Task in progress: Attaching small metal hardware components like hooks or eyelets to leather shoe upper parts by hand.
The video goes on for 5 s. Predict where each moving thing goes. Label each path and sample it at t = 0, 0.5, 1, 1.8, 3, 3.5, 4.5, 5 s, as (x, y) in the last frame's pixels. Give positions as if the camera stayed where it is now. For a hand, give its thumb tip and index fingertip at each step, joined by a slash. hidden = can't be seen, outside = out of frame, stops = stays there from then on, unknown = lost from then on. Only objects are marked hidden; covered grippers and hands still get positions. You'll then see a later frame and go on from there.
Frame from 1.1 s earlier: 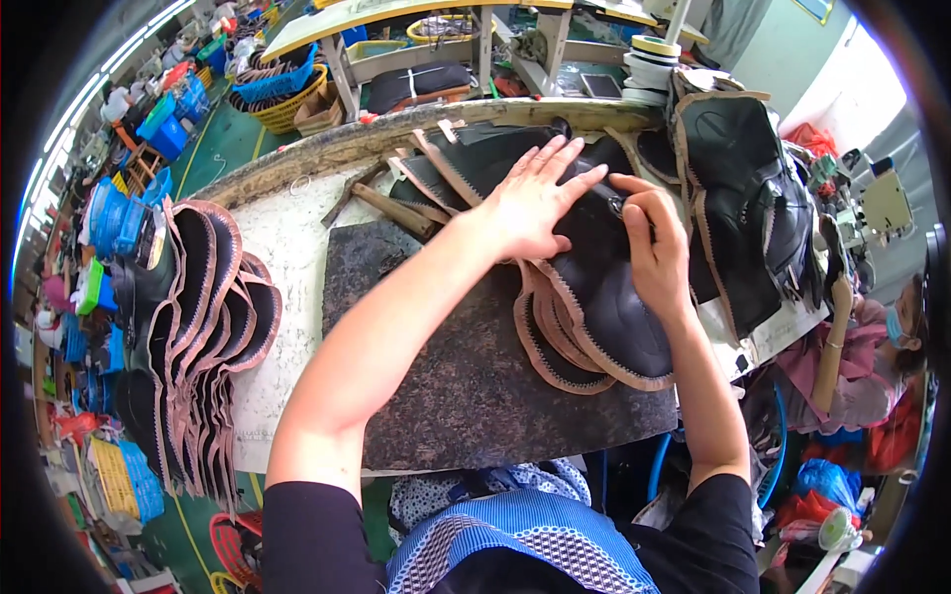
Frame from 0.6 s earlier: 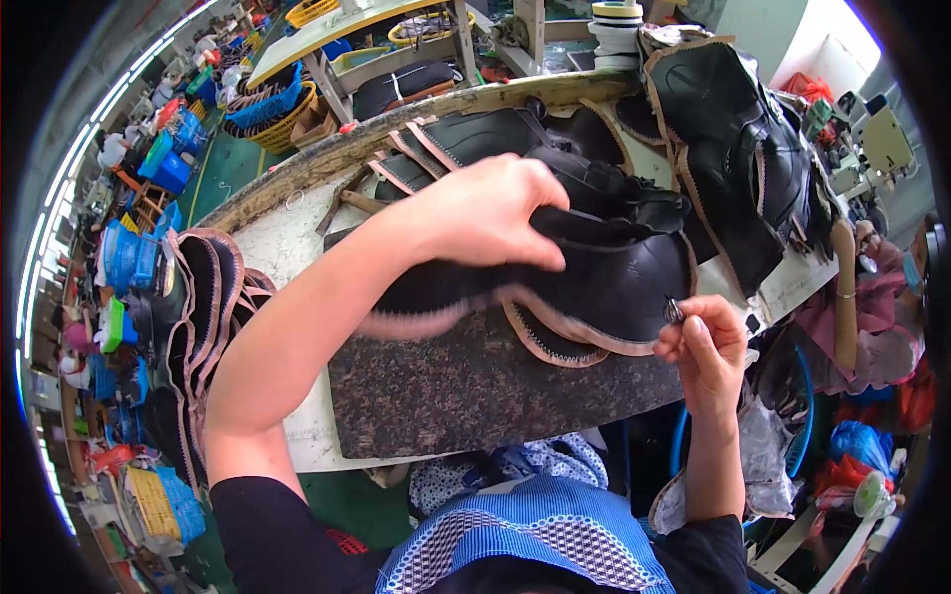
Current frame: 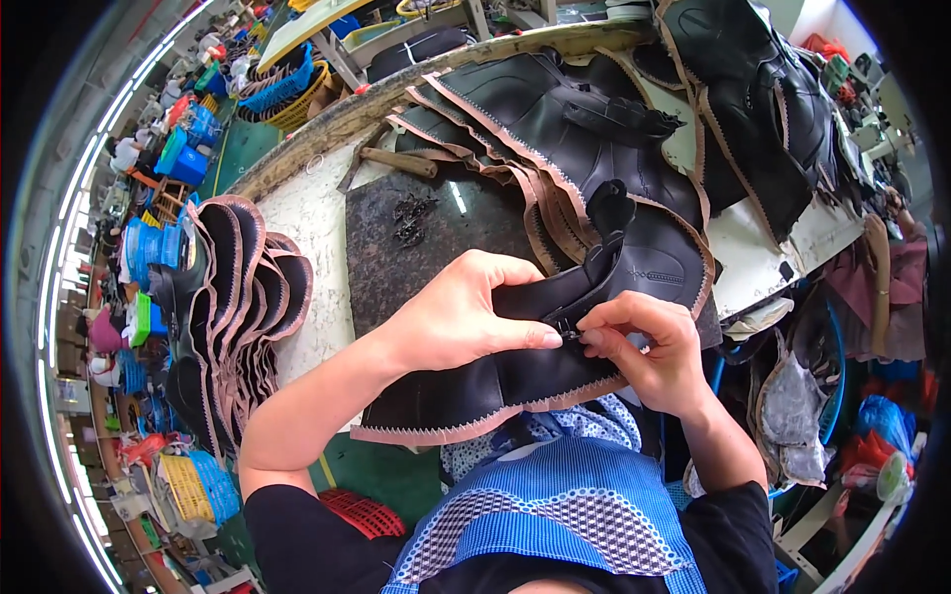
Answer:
black leather shoe upper with tan stitched edge: (547, 339) (566, 337) (576, 342) (588, 351) (396, 267) (487, 323) stops
small dark metal hook: (569, 334) (572, 344) (572, 358) hidden hidden hidden hidden hidden
left hand: (556, 346)/(558, 312) (565, 361)/(559, 334) (565, 375)/(551, 353) (565, 385)/(559, 362) (531, 230)/(505, 244) (521, 368)/(508, 333) (513, 380)/(515, 344) (503, 390)/(509, 354)
right hand: (594, 335)/(587, 324) (585, 342)/(590, 328) (587, 360)/(596, 344) (587, 366)/(593, 352) (442, 325)/(454, 251) (529, 338)/(485, 318) (529, 326)/(554, 318) (540, 330)/(556, 313)

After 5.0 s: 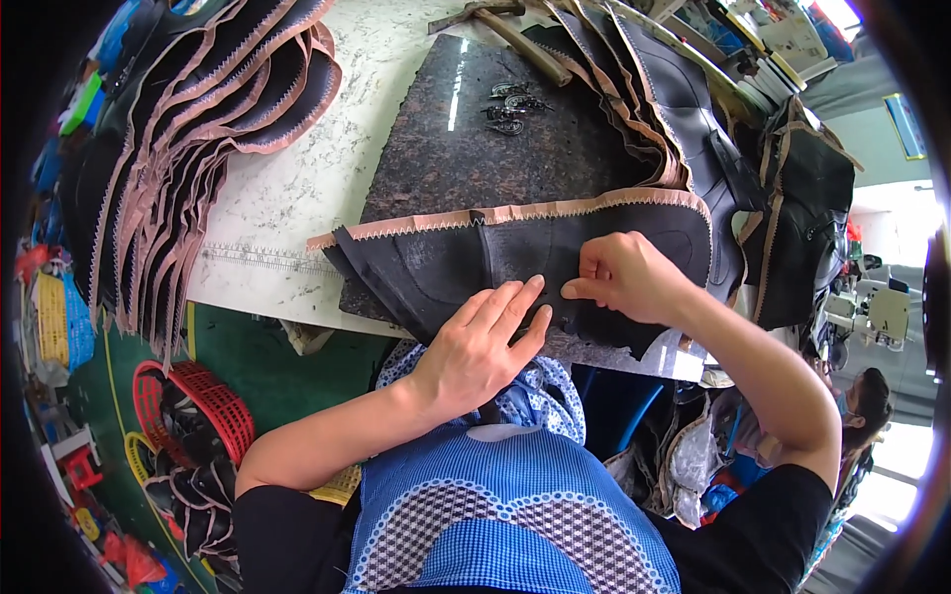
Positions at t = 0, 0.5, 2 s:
black leather shoe upper with tan stitched edge: (526, 267) (520, 269) (586, 302)
left hand: (513, 340)/(544, 305) (513, 349)/(544, 310) (521, 274)/(517, 261)
right hand: (574, 294)/(595, 286) (552, 292)/(567, 281) (761, 211)/(754, 218)

